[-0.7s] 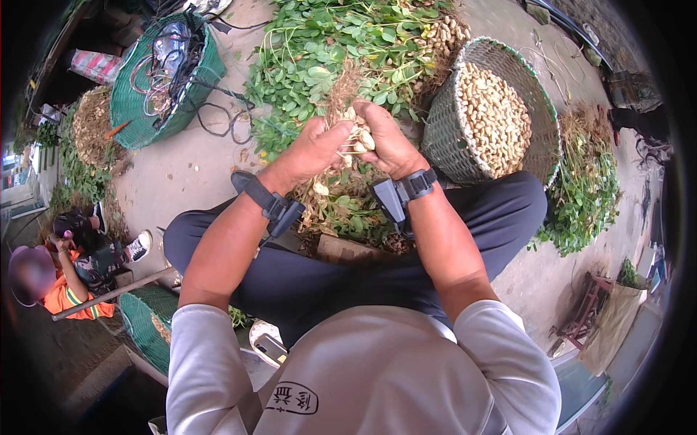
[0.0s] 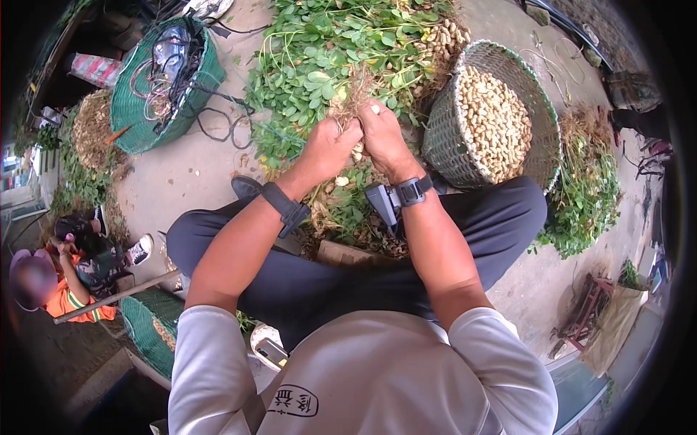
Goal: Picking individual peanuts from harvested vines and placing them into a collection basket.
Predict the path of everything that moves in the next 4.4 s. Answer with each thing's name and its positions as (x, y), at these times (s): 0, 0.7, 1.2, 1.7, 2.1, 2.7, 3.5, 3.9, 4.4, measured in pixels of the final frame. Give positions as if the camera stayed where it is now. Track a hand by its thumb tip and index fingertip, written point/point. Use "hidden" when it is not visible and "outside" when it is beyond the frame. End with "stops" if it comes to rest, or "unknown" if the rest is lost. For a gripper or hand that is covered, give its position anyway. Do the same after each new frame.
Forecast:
uprooted peanut vine bunch: (341, 169) (344, 157) (335, 164) (338, 156) (340, 167) (326, 152) (317, 159) (329, 169) (338, 165)
handful of peanut pods: hidden hidden hidden (362, 121) (371, 125) (386, 131) (381, 125) (351, 150) (366, 135)
left hand: (356, 127)/(347, 145) (357, 97)/(371, 110) (353, 99)/(360, 120) (353, 100)/(365, 115) (352, 112)/(344, 130) (320, 80)/(324, 93) (319, 108)/(301, 140) (335, 129)/(313, 159) (333, 104)/(334, 152)
right hand: (357, 108)/(352, 118) (401, 84)/(384, 95) (508, 87)/(529, 97) (369, 94)/(355, 105) (355, 93)/(351, 107) (392, 99)/(378, 119) (379, 106)/(365, 111) (346, 131)/(329, 129) (354, 118)/(349, 126)

